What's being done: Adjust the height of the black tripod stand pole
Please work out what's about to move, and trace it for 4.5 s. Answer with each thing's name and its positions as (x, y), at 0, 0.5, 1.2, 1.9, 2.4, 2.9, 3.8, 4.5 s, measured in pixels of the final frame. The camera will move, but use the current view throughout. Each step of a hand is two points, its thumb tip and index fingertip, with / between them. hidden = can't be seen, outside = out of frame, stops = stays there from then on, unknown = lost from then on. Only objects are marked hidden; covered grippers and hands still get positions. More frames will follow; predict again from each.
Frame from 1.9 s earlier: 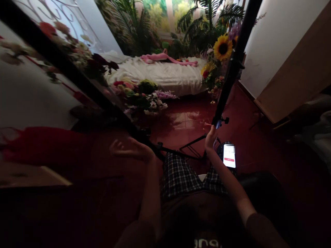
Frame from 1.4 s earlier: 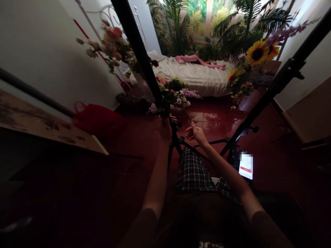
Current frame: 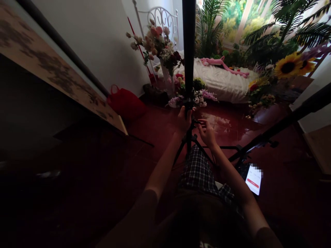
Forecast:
black tripod stand pole: (189, 86) (189, 78) (189, 79) (190, 86) (191, 99) stops
black tripod stand pole: (282, 125) (282, 125) (282, 125) (282, 125) (282, 125) (296, 114) (290, 112) (290, 112)
right hand: (198, 125)/(198, 122) (196, 126)/(198, 120) (198, 118)/(198, 130) (236, 130)/(233, 132) (268, 147)/(267, 146) (271, 149)/(268, 147) (274, 142)/(274, 147) (270, 140)/(269, 144)

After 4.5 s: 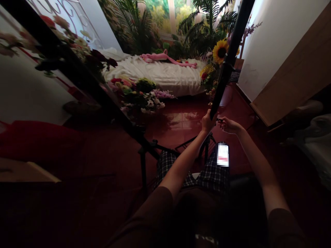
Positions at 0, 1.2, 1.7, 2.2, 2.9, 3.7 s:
right hand: (219, 118)/(219, 122) (217, 79)/(229, 67) unknown

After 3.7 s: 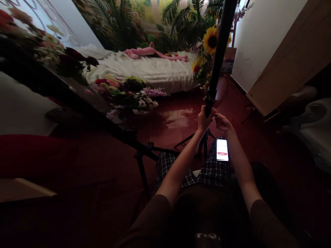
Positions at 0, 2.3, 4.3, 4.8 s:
black tripod stand pole: (96, 114) (69, 104) (69, 93) (58, 97)
black tripod stand pole: (214, 84) (200, 102) stops
left hand: (213, 109)/(209, 109) (116, 130)/(123, 128) unknown
right hand: (215, 115)/(215, 113) (133, 129)/(130, 131) (97, 125)/(97, 107) (110, 132)/(106, 118)

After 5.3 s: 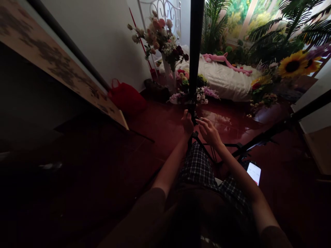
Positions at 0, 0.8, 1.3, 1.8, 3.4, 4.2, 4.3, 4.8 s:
black tripod stand pole: (193, 86) (193, 83) (192, 83) (192, 86) (205, 98) stops
black tripod stand pole: (282, 125) (282, 125) (282, 125) (282, 125) (296, 112) stops
right hand: (201, 127)/(196, 119) (199, 119)/(201, 118) (202, 115)/(201, 126) unknown

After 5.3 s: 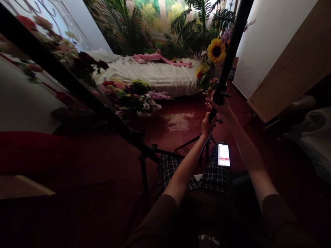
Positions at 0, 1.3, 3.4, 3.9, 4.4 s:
black tripod stand pole: (103, 112) (103, 112) (103, 112) (88, 100) (85, 106)
black tripod stand pole: (221, 86) (219, 91) (217, 104) stops
left hand: (215, 116)/(212, 113) (215, 116)/(213, 115) (125, 143)/(131, 145) (121, 127)/(129, 125) (125, 133)/(130, 128)
right hand: (206, 97)/(211, 97) (219, 118)/(219, 116) (223, 119)/(214, 125) (197, 118)/(194, 126) (143, 127)/(145, 138)

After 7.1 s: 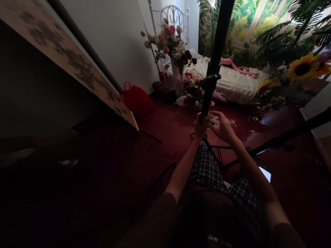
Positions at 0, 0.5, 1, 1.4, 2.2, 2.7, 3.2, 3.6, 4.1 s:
black tripod stand pole: (209, 91) (208, 91) (208, 92) (208, 92) (209, 91) (207, 98) stops
black tripod stand pole: (295, 132) (295, 132) (295, 132) (295, 132) (295, 132) (295, 132) (310, 118) (306, 117) (305, 118)
left hand: (205, 116)/(205, 114) (205, 116)/(204, 115) (205, 116)/(205, 115) (205, 116)/(205, 115) (200, 120)/(202, 118) (220, 141)/(212, 134) (282, 137)/(281, 134) (279, 138)/(277, 135) (280, 138)/(277, 137)
right hand: (208, 122)/(209, 112) (210, 134)/(208, 124) (209, 129)/(213, 119) (213, 123)/(212, 125) (224, 128)/(219, 130) (261, 140)/(256, 139) (279, 149)/(276, 148) (285, 151)/(276, 150) (292, 142)/(284, 152)

